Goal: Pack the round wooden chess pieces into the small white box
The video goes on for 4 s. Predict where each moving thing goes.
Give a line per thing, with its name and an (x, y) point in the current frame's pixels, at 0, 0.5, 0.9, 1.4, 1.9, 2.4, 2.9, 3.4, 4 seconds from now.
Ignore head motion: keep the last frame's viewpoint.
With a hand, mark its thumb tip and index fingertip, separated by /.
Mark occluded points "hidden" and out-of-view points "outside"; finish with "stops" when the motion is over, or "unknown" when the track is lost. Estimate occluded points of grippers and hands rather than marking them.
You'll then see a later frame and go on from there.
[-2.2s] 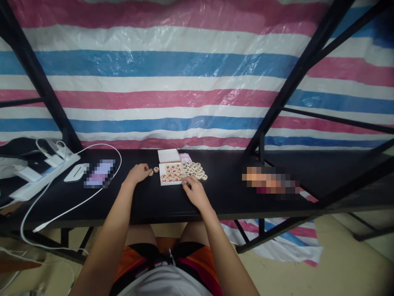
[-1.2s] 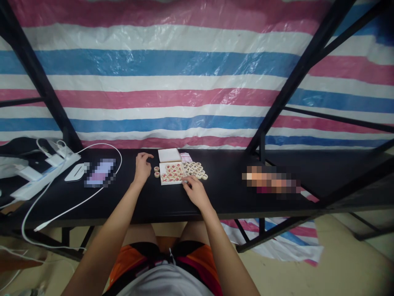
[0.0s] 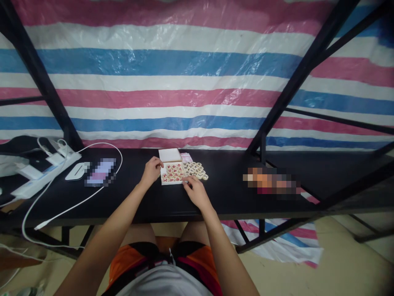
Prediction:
round wooden chess piece with red character: (164, 171) hidden hidden hidden hidden (166, 172) (149, 164) (148, 169) (152, 172)
left hand: (157, 167)/(163, 169) (170, 176)/(171, 176) (169, 176)/(171, 175) (168, 175)/(169, 175) (168, 175)/(166, 175) (168, 175)/(167, 175) (153, 163)/(153, 163) (148, 167)/(147, 168) (151, 170)/(151, 170)

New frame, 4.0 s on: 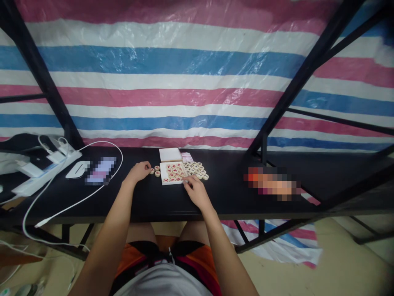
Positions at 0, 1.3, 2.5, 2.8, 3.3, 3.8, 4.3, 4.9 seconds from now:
round wooden chess piece with red character: (152, 171) (155, 179) (155, 176) stops
left hand: (151, 169)/(151, 169) (156, 176)/(151, 180) (152, 179)/(155, 176) (154, 179)/(157, 177) (155, 179)/(157, 176) (167, 179)/(167, 178) stops

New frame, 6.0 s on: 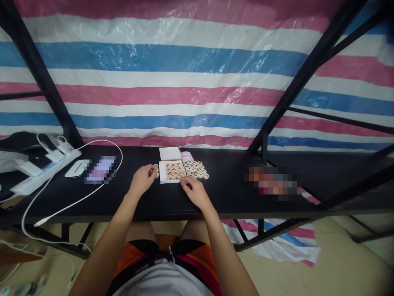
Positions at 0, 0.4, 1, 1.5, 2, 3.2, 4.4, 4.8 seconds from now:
round wooden chess piece with red character: (152, 171) (157, 183) (155, 180) stops
left hand: (155, 171)/(156, 172) (155, 179)/(155, 181) (156, 183)/(153, 186) (152, 176)/(152, 175) (150, 178)/(152, 170) (152, 172)/(158, 164) (170, 167)/(171, 168) (170, 165)/(171, 166)

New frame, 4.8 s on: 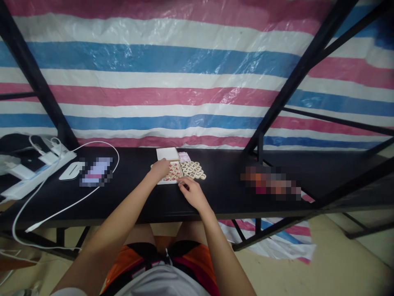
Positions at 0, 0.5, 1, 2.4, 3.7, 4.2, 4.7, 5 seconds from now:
round wooden chess piece with red character: (168, 166) (166, 160) (145, 166) (147, 167) hidden hidden hidden hidden
round wooden chess piece with red character: (165, 171) (165, 171) (165, 171) (165, 171) (164, 172) (160, 171) (158, 172) (153, 164)
left hand: (167, 166)/(168, 167) (164, 163)/(167, 161) (146, 167)/(147, 166) (148, 166)/(151, 166) (168, 175)/(168, 174) (163, 173)/(164, 173) (164, 174)/(163, 173) (158, 165)/(158, 164)

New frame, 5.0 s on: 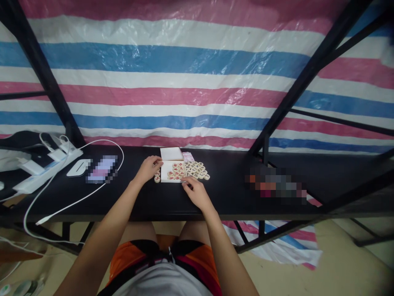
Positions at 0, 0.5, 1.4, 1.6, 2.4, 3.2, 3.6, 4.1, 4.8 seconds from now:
round wooden chess piece with red character: (158, 163) (144, 169) (151, 171) (152, 171) hidden (152, 170) stops
round wooden chess piece with red character: (171, 173) (171, 173) (171, 173) (171, 173) (170, 173) (149, 166) (149, 175) stops
left hand: (162, 164)/(162, 163) (145, 166)/(144, 168) (151, 168)/(149, 171) (151, 168)/(150, 171) (173, 175)/(172, 173) (154, 166)/(153, 167) (149, 173)/(147, 177) (151, 175)/(152, 171) (175, 175)/(173, 178)

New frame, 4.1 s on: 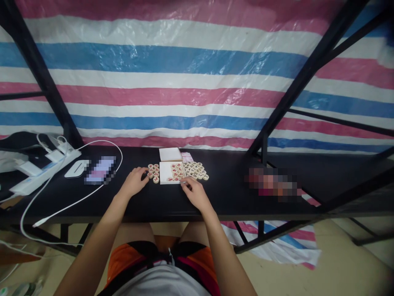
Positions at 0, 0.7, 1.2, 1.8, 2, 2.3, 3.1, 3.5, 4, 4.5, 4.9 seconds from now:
round wooden chess piece with red character: (170, 179) (173, 177) (147, 183) stops
left hand: (149, 176)/(151, 172) (174, 176)/(172, 179) (146, 179)/(144, 184) (149, 183)/(146, 190) (149, 184)/(147, 189) (149, 184)/(148, 189) (149, 184)/(148, 189) (149, 185)/(148, 190) (150, 185)/(149, 191) (151, 185)/(149, 191) (156, 185)/(156, 189)

